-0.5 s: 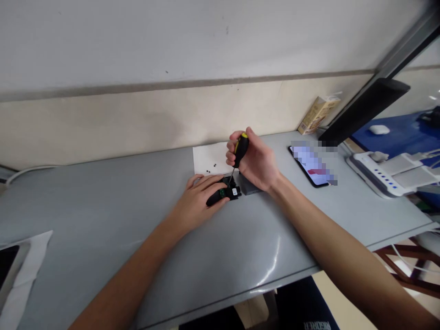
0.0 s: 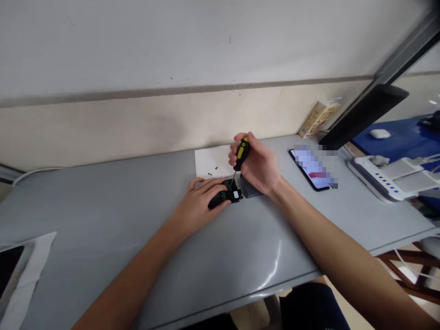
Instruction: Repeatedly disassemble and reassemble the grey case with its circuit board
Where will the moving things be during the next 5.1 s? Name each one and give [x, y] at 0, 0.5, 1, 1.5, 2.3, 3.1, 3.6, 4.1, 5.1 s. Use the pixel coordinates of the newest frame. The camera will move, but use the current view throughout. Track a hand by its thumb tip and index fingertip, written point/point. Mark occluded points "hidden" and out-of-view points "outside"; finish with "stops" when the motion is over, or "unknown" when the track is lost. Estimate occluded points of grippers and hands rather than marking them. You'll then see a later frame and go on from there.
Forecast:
black and yellow screwdriver: [240, 159] [243, 158] [243, 160] [245, 156] [253, 157] [243, 156] [249, 157] [251, 150] [241, 158]
left hand: [228, 200]/[228, 193] [229, 199]/[229, 191] [228, 199]/[229, 192] [230, 200]/[231, 190] [229, 200]/[230, 191] [228, 199]/[230, 190] [226, 199]/[230, 191] [211, 184]/[218, 182] [207, 184]/[211, 178]
right hand: [251, 130]/[243, 143] [252, 125]/[242, 143] [256, 127]/[242, 144] [254, 124]/[243, 142] [248, 135]/[254, 148] [254, 129]/[241, 138] [246, 137]/[247, 150] [252, 132]/[253, 146] [248, 133]/[245, 151]

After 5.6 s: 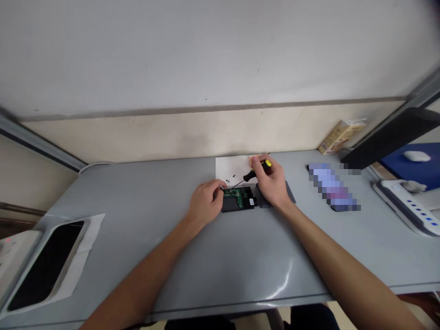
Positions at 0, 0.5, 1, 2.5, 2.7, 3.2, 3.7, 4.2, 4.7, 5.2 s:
black and yellow screwdriver: [252, 174] [244, 175] [239, 171] [243, 174] [237, 170] [239, 167] [238, 169] [237, 170] [244, 168] [245, 172]
left hand: [219, 190]/[227, 190] [221, 191]/[228, 192] [221, 191]/[229, 192] [222, 191]/[229, 191] [221, 191]/[229, 192] [221, 191]/[228, 191] [221, 191]/[228, 192] [220, 191]/[228, 191] [217, 192]/[219, 196] [223, 192]/[227, 192]
right hand: [254, 159]/[253, 168] [241, 160]/[247, 171] [234, 152]/[241, 163] [250, 148]/[243, 164] [249, 146]/[236, 154] [251, 145]/[238, 147] [251, 145]/[241, 152] [244, 150]/[236, 160] [260, 143]/[241, 154] [248, 149]/[248, 158]

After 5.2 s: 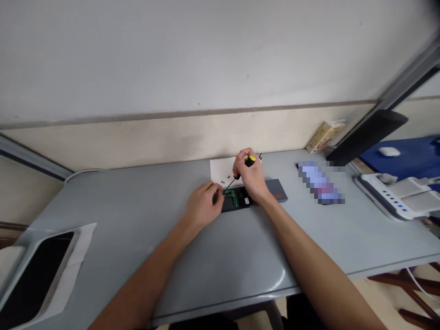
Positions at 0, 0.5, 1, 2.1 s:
black and yellow screwdriver: [240, 172] [279, 157] [284, 180] [251, 185]
grey vented case cover: [272, 191] [272, 191] [271, 197] [244, 198]
left hand: [220, 193]/[223, 193] [224, 201]/[227, 189] [222, 210]/[224, 186] [232, 214]/[232, 183]
right hand: [242, 151]/[242, 159] [261, 161]/[259, 160] [277, 194]/[267, 178] [250, 212]/[238, 191]

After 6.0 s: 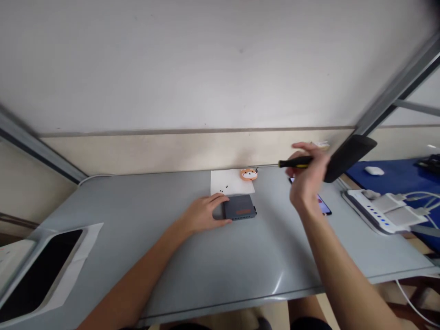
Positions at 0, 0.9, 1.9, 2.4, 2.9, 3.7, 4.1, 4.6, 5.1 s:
black and yellow screwdriver: [289, 163] [251, 180] [251, 187] [252, 179] [249, 181] [250, 181] [251, 181] [268, 179] [271, 185]
grey vented case cover: [239, 207] [236, 199] [237, 197] [236, 198] [236, 198] [237, 198] [237, 197] [240, 197] [241, 198]
left hand: [230, 221]/[229, 201] [223, 201]/[224, 199] [222, 206]/[223, 203] [222, 205]/[224, 206] [221, 205]/[224, 207] [224, 205]/[224, 206] [225, 207]/[227, 202] [241, 203]/[246, 200] [239, 205]/[247, 199]
right hand: [308, 149]/[283, 153] [259, 169]/[251, 178] [257, 174]/[253, 183] [262, 169]/[255, 176] [256, 170]/[251, 178] [258, 171]/[252, 180] [259, 170]/[253, 178] [275, 171]/[273, 176] [275, 173]/[275, 179]

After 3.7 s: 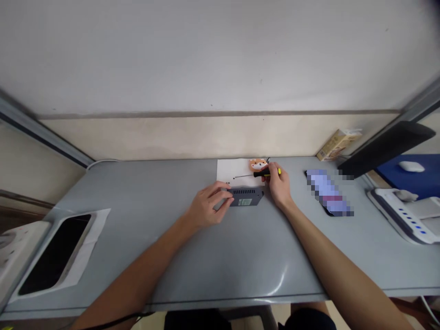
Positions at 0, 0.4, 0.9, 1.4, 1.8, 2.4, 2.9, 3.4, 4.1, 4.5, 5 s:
black and yellow screwdriver: [261, 173] [261, 173] [281, 171] [284, 178] [283, 177] [255, 175] [265, 170] [274, 167] [278, 167] [275, 174] [269, 176]
case base with green circuit board: [244, 200] [245, 200] [252, 198] [252, 198] [252, 200] [252, 202] [251, 205] [253, 205] [253, 191] hidden hidden
grey vented case cover: [245, 192] [245, 191] [249, 192] [250, 192] [250, 192] [256, 199] [253, 197] [254, 217] [255, 200] [249, 192] [251, 193]
left hand: [230, 199]/[230, 200] [232, 200]/[234, 196] [250, 198]/[255, 195] [247, 199]/[256, 194] [247, 199]/[259, 193] [252, 206]/[264, 199] [243, 204]/[252, 197] [245, 196]/[245, 195] [248, 206]/[248, 191] [240, 191]/[238, 195] [241, 199]/[240, 184]
right hand: [270, 162]/[262, 172] [271, 161]/[263, 170] [290, 163]/[287, 168] [290, 165]/[289, 172] [290, 163]/[289, 172] [263, 164]/[257, 172] [274, 163]/[269, 168] [284, 161]/[281, 164] [287, 161]/[285, 165] [284, 163]/[282, 169] [278, 166]/[274, 172]

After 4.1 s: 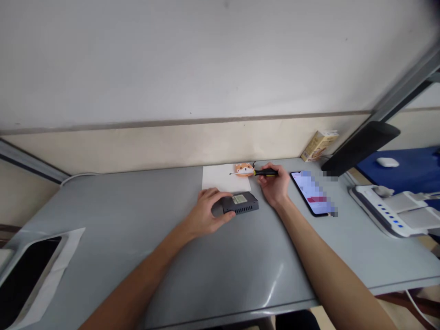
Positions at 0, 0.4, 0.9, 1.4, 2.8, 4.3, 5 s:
black and yellow screwdriver: [262, 172] [258, 179] [252, 182] [253, 182] [254, 182] [255, 178] [262, 180]
grey vented case cover: [241, 208] [234, 200] [235, 201] [235, 201] [235, 200] [225, 203] [227, 201]
left hand: [233, 214]/[233, 199] [225, 199]/[223, 203] [226, 208]/[223, 192] [224, 207]/[222, 198] [216, 202]/[221, 199] [213, 207]/[219, 203] [225, 206]/[234, 196]
right hand: [271, 166]/[268, 169] [267, 168]/[265, 174] [260, 172]/[257, 177] [262, 172]/[258, 177] [261, 171]/[257, 177] [263, 168]/[261, 173] [269, 168]/[269, 175]

